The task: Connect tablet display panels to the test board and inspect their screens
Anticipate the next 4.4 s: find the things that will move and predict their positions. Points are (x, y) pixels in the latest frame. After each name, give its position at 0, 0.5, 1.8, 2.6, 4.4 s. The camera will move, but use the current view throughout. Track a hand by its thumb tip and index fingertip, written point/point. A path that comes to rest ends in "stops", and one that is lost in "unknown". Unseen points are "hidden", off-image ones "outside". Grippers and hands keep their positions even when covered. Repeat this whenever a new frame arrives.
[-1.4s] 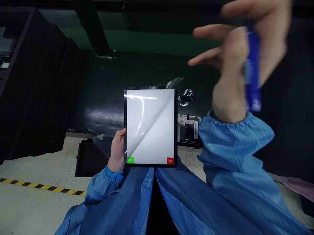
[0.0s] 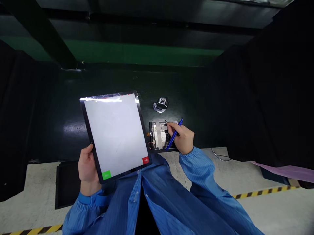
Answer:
blue pen: (175, 134) (166, 123) (152, 130) (174, 103) (172, 104)
tablet display panel: (116, 136) (119, 178) (115, 137) (116, 136) (80, 17)
orange ribbon cable: (149, 134) hidden (135, 129) (156, 131) (156, 131)
right hand: (170, 125)/(166, 125) (148, 133)/(147, 133) (133, 130)/(144, 125) (163, 95)/(167, 93) (162, 97)/(160, 99)

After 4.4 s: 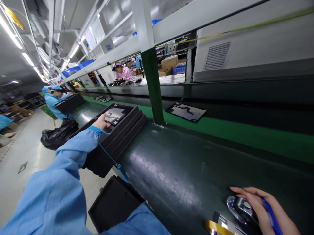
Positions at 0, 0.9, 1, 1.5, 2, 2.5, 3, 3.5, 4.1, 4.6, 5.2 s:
blue pen: (271, 215) outside outside outside outside outside outside outside (206, 222) (209, 227) (210, 229)
tablet display panel: (115, 116) (148, 167) (154, 176) (174, 187) stops
orange ribbon cable: (219, 228) (219, 228) (219, 228) (219, 228) (219, 228) (219, 228) outside (197, 227) (178, 197) (180, 200) (180, 202)
right hand: (246, 190)/(244, 191) (285, 222)/(288, 221) outside outside/(214, 233) (167, 204)/(173, 222) (176, 208)/(183, 227) (225, 234)/(215, 213) (198, 223)/(194, 203) (177, 197)/(178, 196) (179, 201)/(184, 202) (179, 202)/(187, 206)

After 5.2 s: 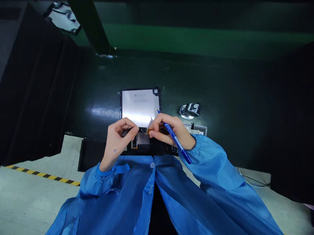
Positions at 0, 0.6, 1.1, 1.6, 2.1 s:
left hand: (139, 126)/(135, 132) (143, 131)/(144, 136) (147, 130)/(151, 133) (152, 132)/(154, 139) (123, 147)/(118, 161)
right hand: (148, 133)/(156, 132) (149, 134)/(159, 133) (150, 133)/(158, 132) (154, 134)/(164, 133) (150, 130)/(162, 130)

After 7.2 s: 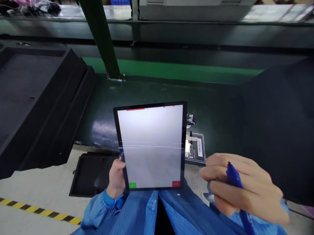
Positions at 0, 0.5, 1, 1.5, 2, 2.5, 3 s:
blue pen: (240, 198) (204, 117) (193, 125) (201, 104) (196, 103) (193, 106) (193, 106)
tablet display panel: (152, 146) (158, 147) (154, 148) (167, 149) (169, 146) (166, 146) (165, 145)
clear protective film: (152, 145) (150, 144) (101, 130) (126, 112) (118, 105) (116, 108) (115, 111)
left hand: (126, 163)/(128, 157) (137, 158)/(140, 150) (127, 153)/(129, 152) (137, 141)/(132, 136) (135, 139)/(136, 132) (135, 138)/(139, 132) (136, 141)/(136, 136)
right hand: (213, 192)/(218, 196) (168, 95)/(170, 112) (167, 129)/(162, 79) (190, 95)/(182, 80) (187, 95)/(176, 85) (184, 97)/(176, 87) (184, 102)/(176, 86)

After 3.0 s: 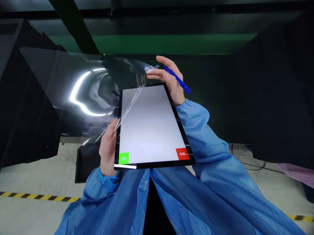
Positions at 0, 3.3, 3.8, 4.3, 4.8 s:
blue pen: (177, 78) (191, 126) (192, 128) (190, 115) (189, 99)
tablet display panel: (150, 125) hidden (119, 117) (128, 146) (134, 126)
clear protective film: (91, 95) hidden (127, 113) hidden hidden
orange ribbon cable: hidden (157, 122) (157, 122) (161, 118) (167, 113)
right hand: (164, 74)/(158, 58) (183, 115)/(180, 115) (178, 116)/(174, 115) unknown

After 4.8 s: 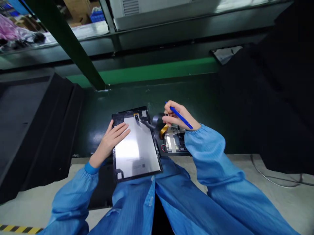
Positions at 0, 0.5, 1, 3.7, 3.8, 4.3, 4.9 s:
blue pen: (180, 117) (163, 136) (158, 142) (182, 135) (180, 134) (169, 143) (168, 143)
tablet display panel: (136, 144) (114, 74) stops
tablet display panel: hidden hidden hidden (113, 135) (118, 136) (132, 130) (132, 130)
orange ribbon cable: (164, 130) (150, 133) hidden (170, 123) (168, 125) (153, 142) (151, 139)
left hand: (121, 137)/(131, 130) (126, 134)/(136, 126) (143, 140)/(141, 142) (118, 155)/(117, 147) (119, 153)/(116, 146) (139, 150)/(142, 163) (133, 132)/(141, 147)
right hand: (159, 118)/(170, 112) (151, 133)/(157, 131) (145, 137)/(151, 136) (165, 126)/(162, 132) (164, 126)/(160, 131) (150, 134)/(154, 142) (147, 137)/(149, 139)

